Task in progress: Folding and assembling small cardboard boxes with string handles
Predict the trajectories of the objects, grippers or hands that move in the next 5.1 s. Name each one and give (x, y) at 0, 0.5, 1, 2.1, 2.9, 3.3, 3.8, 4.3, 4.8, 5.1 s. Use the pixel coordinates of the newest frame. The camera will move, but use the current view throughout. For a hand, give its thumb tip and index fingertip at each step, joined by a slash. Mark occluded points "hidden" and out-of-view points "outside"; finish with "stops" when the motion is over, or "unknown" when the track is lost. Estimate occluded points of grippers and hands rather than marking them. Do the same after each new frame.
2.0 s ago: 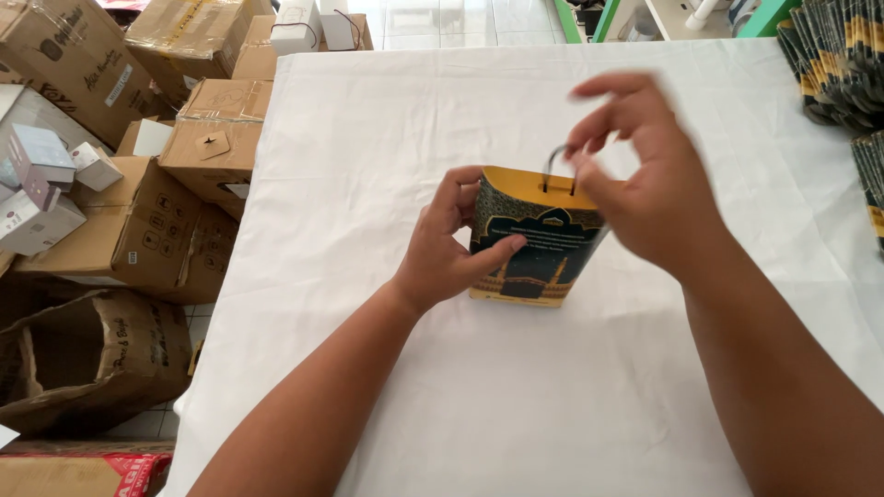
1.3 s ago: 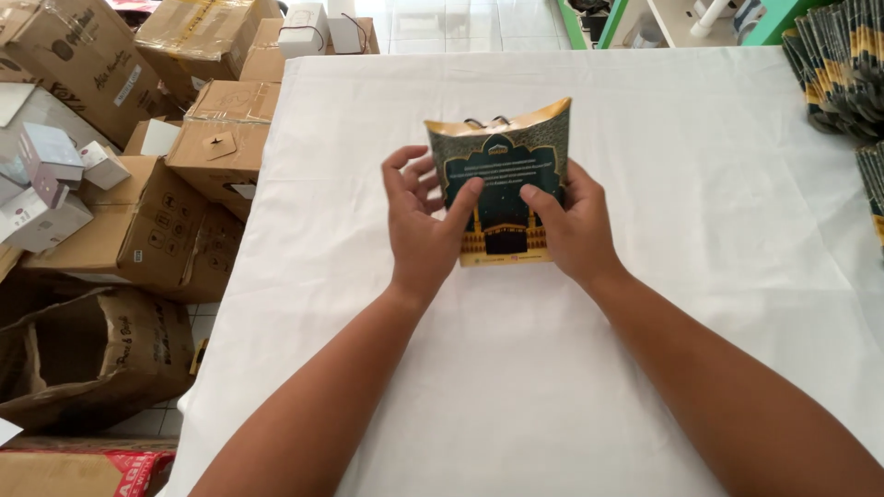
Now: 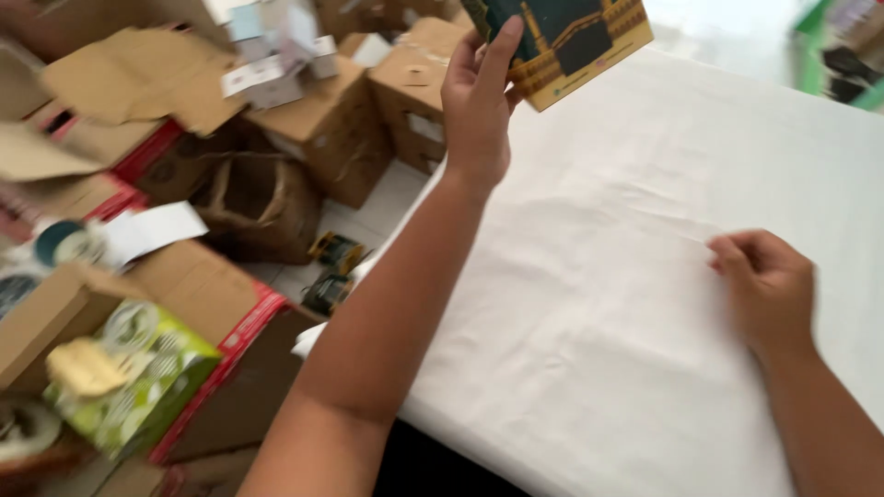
green and gold cardboard gift box: (569, 34) (482, 173) (485, 274) hidden hidden hidden hidden hidden hidden hidden
green and gold cardboard gift box: hidden hidden hidden outside outside (577, 190) (580, 203) (615, 178) (606, 189) (600, 198)
left hand: (506, 41)/(509, 26) (459, 180)/(452, 187) (513, 169)/(504, 151) (535, 249)/(534, 219) (602, 227)/(598, 204) (517, 170)/(526, 155) (525, 170)/(518, 134) (558, 192)/(553, 162) (569, 198)/(574, 169) (618, 253)/(573, 140)

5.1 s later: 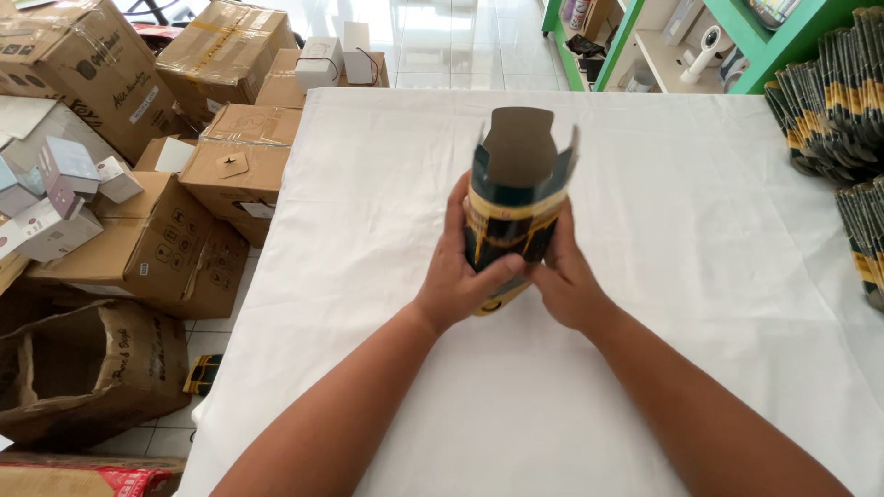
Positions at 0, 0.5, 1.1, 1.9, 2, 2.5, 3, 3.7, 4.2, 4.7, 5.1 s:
green and gold cardboard gift box: (515, 214) (533, 221) (541, 233) (535, 237) (535, 236) (532, 227) (540, 220) (543, 220) (538, 220) stops
left hand: (536, 262)/(478, 167) (545, 267)/(486, 183) (518, 247)/(526, 218) (498, 226)/(509, 218) (499, 226)/(505, 220) (513, 252)/(547, 226) (564, 309)/(548, 233) (544, 283)/(534, 247) (530, 271)/(525, 236) (531, 278)/(532, 262) (533, 274)/(528, 262)
right hand: (517, 269)/(548, 181) (531, 257)/(605, 206) (530, 252)/(542, 208) (584, 229)/(579, 208) (582, 228)/(577, 215) (532, 290)/(596, 253) (539, 286)/(591, 235) (543, 274)/(549, 243) (539, 272)/(534, 231) (540, 278)/(526, 258) (538, 273)/(548, 256)

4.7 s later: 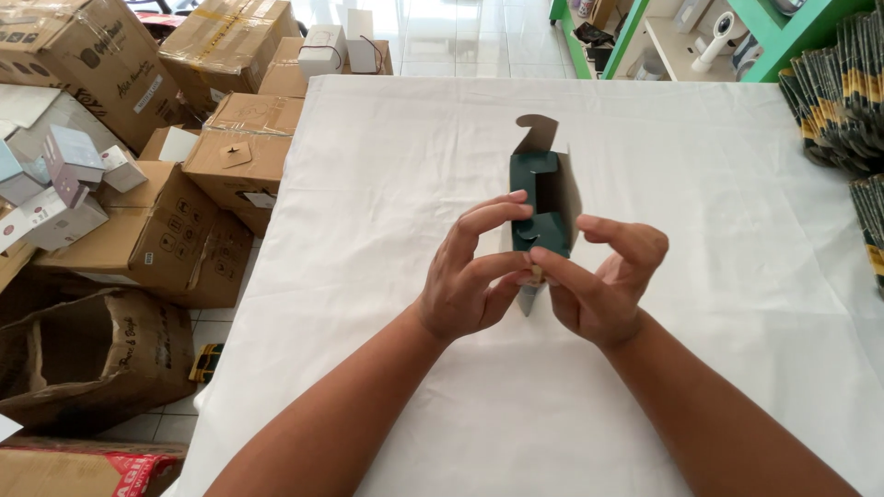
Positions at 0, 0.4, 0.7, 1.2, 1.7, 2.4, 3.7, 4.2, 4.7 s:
green and gold cardboard gift box: (541, 214) (537, 211) (524, 215) (535, 238) (538, 243) (538, 239) (534, 223) (553, 201) (543, 219)
left hand: (534, 272)/(536, 256) (536, 268)/(532, 256) (495, 236)/(443, 161) (535, 268)/(548, 247) (548, 286)/(530, 239) (549, 284)/(531, 242) (551, 265)/(524, 239) (518, 237)/(516, 201) (521, 236)/(521, 205)
right hand: (544, 272)/(529, 252) (542, 267)/(552, 250) (544, 250)/(590, 225) (563, 252)/(553, 236) (571, 287)/(561, 247) (570, 255)/(570, 243) (539, 249)/(550, 236) (514, 269)/(513, 246) (534, 224)/(547, 220)

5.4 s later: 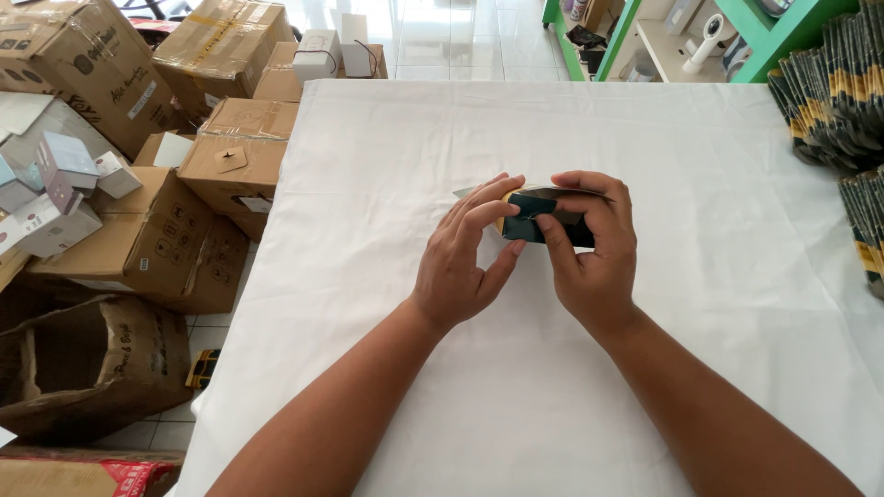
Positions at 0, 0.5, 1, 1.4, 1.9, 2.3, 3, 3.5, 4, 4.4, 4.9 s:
green and gold cardboard gift box: (539, 217) (541, 216) (541, 214) (518, 198) (510, 213) (509, 221) (504, 217) (516, 202) (511, 202) (506, 203) (501, 213)
left hand: (524, 238)/(518, 207) (524, 240)/(518, 209) (524, 238)/(521, 205) (491, 217)/(507, 188) (520, 228)/(514, 226) (528, 239)/(518, 217) (524, 232)/(513, 230) (495, 222)/(479, 177) (478, 213)/(472, 175) (484, 208)/(455, 173) (553, 286)/(495, 167)
right hand: (541, 209)/(549, 215) (531, 227)/(552, 228) (533, 228)/(551, 235) (589, 203)/(577, 179) (536, 218)/(543, 193) (529, 222)/(531, 204) (532, 239)/(539, 219) (556, 219)/(565, 193) (556, 213)/(565, 186) (532, 231)/(590, 164) (546, 260)/(513, 245)

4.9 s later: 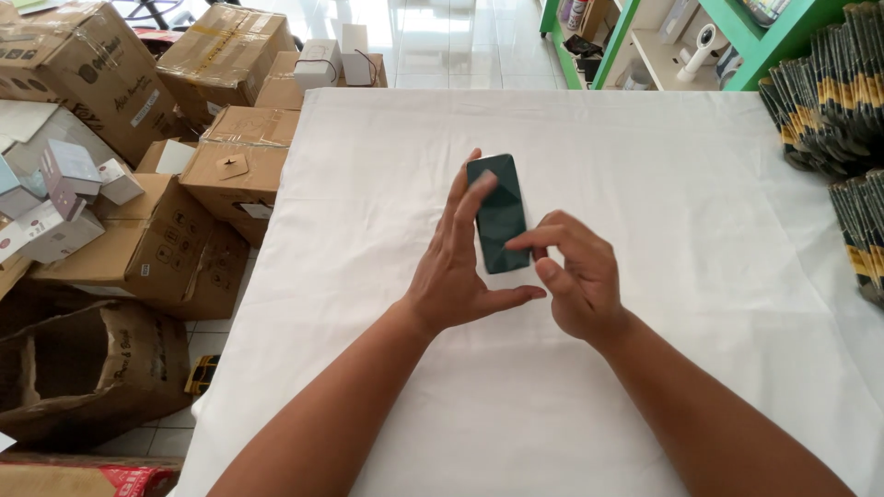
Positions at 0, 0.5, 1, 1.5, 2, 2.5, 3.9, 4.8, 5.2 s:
green and gold cardboard gift box: (499, 214) (528, 242) (518, 230) (519, 229) (521, 228) (520, 227) (515, 198) (518, 209) (523, 227)
left hand: (550, 286)/(493, 169) (550, 325)/(542, 235) (533, 296)/(510, 229) (540, 297)/(510, 233) (535, 297)/(507, 248) (540, 293)/(508, 245) (532, 244)/(478, 189) (503, 246)/(478, 189) (505, 255)/(500, 208)
right hand: (542, 259)/(510, 245) (546, 240)/(553, 189) (539, 233)/(546, 179) (533, 253)/(525, 184) (531, 229)/(550, 199) (535, 214)/(544, 206) (528, 226)/(563, 167) (548, 244)/(598, 209) (541, 257)/(538, 214)

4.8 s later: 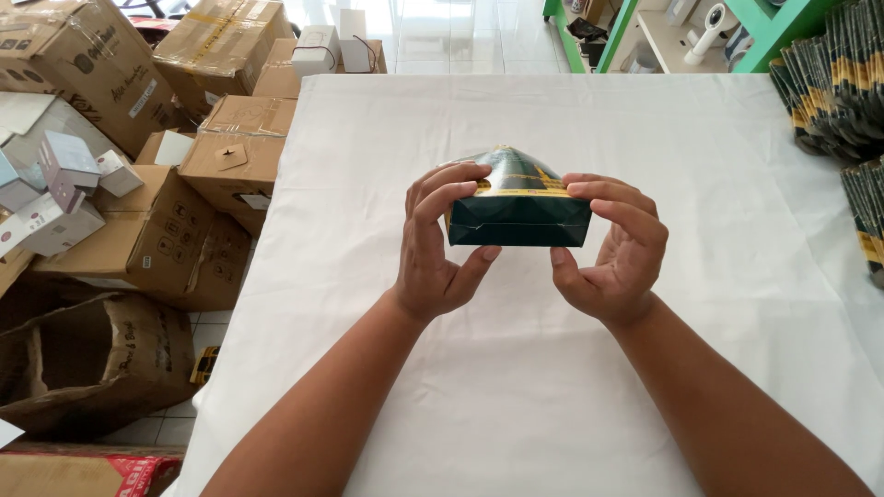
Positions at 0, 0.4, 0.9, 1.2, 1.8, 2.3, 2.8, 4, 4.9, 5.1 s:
green and gold cardboard gift box: (517, 203) (522, 221) (522, 225) (500, 137) (555, 191) (510, 213) (540, 230) (524, 216) (520, 216) (517, 219)
left hand: (502, 241)/(475, 183) (503, 250)/(498, 201) (520, 253)/(509, 216) (457, 187)/(417, 140) (521, 231)/(472, 164) (541, 250)/(478, 177) (557, 263)/(504, 187) (548, 245)/(488, 182) (527, 223)/(482, 165) (519, 224)/(503, 174)
right hand: (548, 238)/(600, 202) (541, 251)/(537, 207) (553, 248)/(545, 205) (514, 266)/(509, 253) (573, 198)/(591, 165) (585, 249)/(575, 144) (592, 201)/(574, 152) (620, 166)/(603, 165) (565, 198)/(567, 170) (560, 203)/(557, 174)

